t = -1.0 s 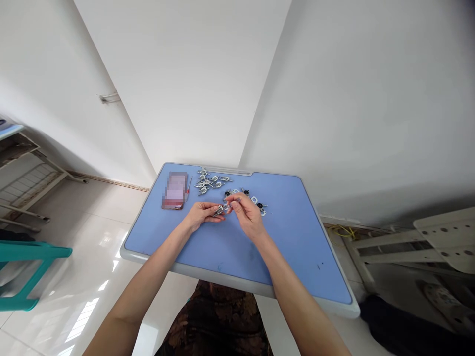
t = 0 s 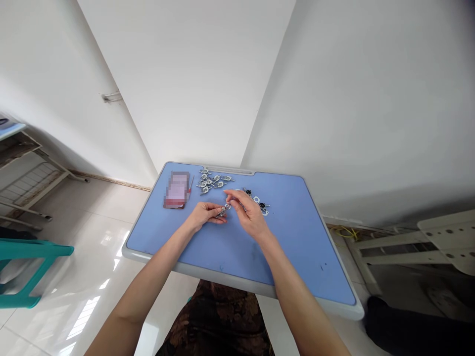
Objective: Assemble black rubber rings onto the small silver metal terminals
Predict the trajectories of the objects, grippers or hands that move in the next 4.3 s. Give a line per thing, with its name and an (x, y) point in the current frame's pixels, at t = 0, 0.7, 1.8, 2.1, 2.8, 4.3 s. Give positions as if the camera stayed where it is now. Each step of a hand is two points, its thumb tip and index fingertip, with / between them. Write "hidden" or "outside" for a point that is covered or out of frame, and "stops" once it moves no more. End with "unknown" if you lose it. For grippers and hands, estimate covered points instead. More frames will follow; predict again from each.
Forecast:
small silver metal terminal: (222, 211) (223, 211) (213, 199) stops
thin silver metal tool: hidden (235, 202) (226, 204) stops
left hand: (226, 208)/(226, 209) (225, 209)/(226, 205) (217, 202)/(215, 196) (217, 202)/(213, 196) (218, 203)/(215, 199) (217, 203)/(217, 199)
right hand: (233, 201)/(223, 193) (240, 201)/(236, 198) (232, 210)/(230, 204) (228, 212)/(225, 207) (230, 207)/(226, 212) (229, 210)/(226, 212)

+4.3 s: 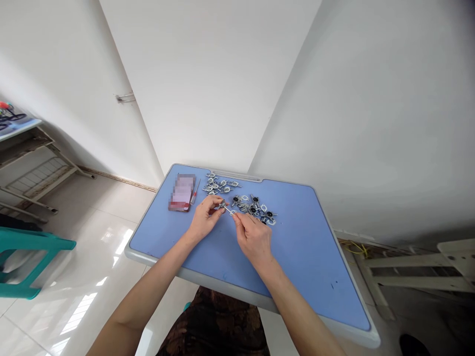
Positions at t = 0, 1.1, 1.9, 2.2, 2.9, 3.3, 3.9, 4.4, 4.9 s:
thin silver metal tool: (231, 212) (231, 212) (232, 211) (232, 214) (236, 211) (242, 208) (245, 208) (243, 206) (242, 204)
right hand: (236, 217)/(232, 219) (237, 216)/(231, 223) (239, 214)/(236, 218) (239, 215)/(238, 223) (241, 215)/(238, 217) (248, 215)/(245, 209) (246, 211)/(240, 207) (243, 209)/(240, 202) (240, 205)/(239, 193)

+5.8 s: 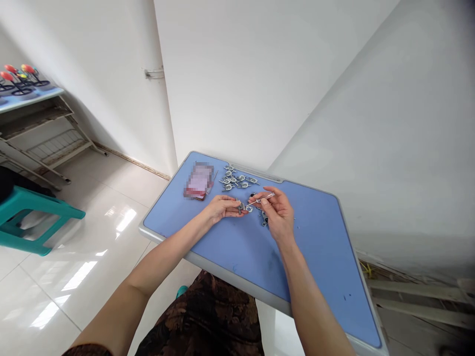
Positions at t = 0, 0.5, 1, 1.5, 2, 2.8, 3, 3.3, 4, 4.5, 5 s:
small silver metal terminal: (240, 208) (242, 207) (245, 206) (243, 202) (243, 202) (241, 198) (242, 199) (244, 201) stops
thin silver metal tool: (260, 199) (260, 199) (270, 198) (261, 204) (260, 204) (254, 205) stops
right hand: (262, 199)/(264, 189) (264, 199)/(266, 185) (276, 198)/(280, 193) (271, 206)/(275, 204) (272, 207)/(275, 205) (263, 214)/(258, 209) (259, 216)/(254, 213) (264, 210)/(255, 220) (259, 212)/(254, 222) (261, 213)/(259, 216) (259, 212)/(252, 218)

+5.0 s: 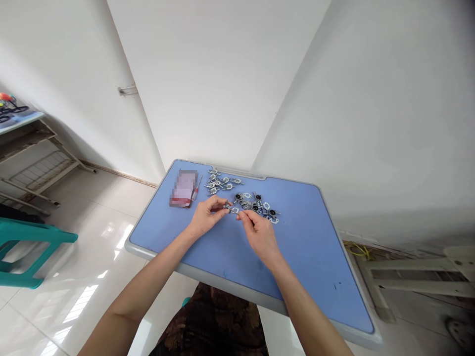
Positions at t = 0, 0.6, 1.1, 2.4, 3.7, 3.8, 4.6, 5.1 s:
thin silver metal tool: (237, 210) (238, 209) (236, 209) (244, 204) (240, 210) (244, 208) (242, 211) (248, 208)
left hand: (230, 210)/(229, 207) (233, 210)/(228, 204) (232, 209)/(227, 205) (227, 204)/(226, 195) (230, 208)/(235, 208) (230, 208)/(235, 209) (232, 226)/(239, 211) (236, 223)/(232, 213)
right hand: (242, 213)/(237, 219) (241, 212)/(241, 213) (241, 213)/(236, 210) (247, 210)/(244, 208) (243, 211)/(243, 212) (246, 210)/(246, 211) (244, 211)/(244, 214) (249, 209)/(249, 210)

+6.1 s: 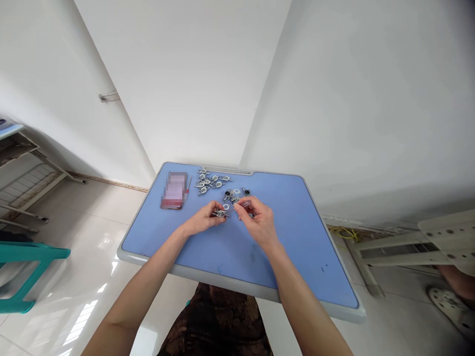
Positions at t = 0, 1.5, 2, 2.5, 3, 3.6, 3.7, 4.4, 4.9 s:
thin silver metal tool: (237, 205) (236, 208) (235, 209) (237, 208) (237, 207) (235, 208) (235, 208) (230, 212) (233, 211)
left hand: (229, 221)/(223, 211) (229, 224)/(223, 215) (226, 221)/(224, 214) (227, 224)/(226, 215) (227, 226)/(230, 220) stops

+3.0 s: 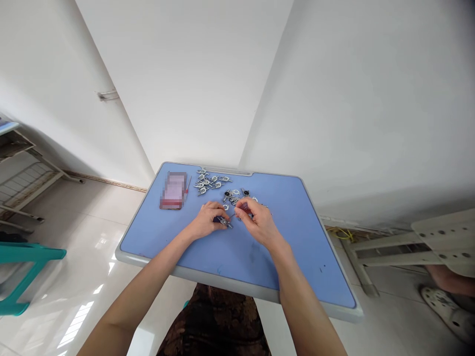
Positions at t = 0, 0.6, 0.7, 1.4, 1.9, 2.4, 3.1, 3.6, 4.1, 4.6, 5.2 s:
small silver metal terminal: (223, 221) (224, 221) (224, 221) (223, 221) (223, 221) (223, 221) (222, 220) (224, 220) (212, 199) hidden hidden
thin silver metal tool: (237, 208) (235, 208) (235, 208) (229, 212) (233, 212) hidden hidden (238, 203) (260, 198) (262, 197) (266, 198)
left hand: (227, 227)/(229, 221) (228, 226)/(231, 221) (228, 226)/(231, 221) (227, 226)/(231, 222) (227, 226)/(230, 221) (227, 225)/(228, 223) (227, 225)/(227, 223) (227, 224)/(228, 220) (212, 201)/(215, 198) (213, 191)/(216, 187) (224, 200)/(229, 196)
right hand: (236, 208)/(237, 210) (236, 210)/(235, 213) (235, 210)/(235, 213) (232, 210)/(230, 213) (234, 210)/(233, 212) (228, 212)/(228, 215) (225, 212)/(227, 215) (239, 202)/(242, 207) (268, 189)/(268, 198) (273, 188)/(272, 197) (275, 187)/(274, 195)

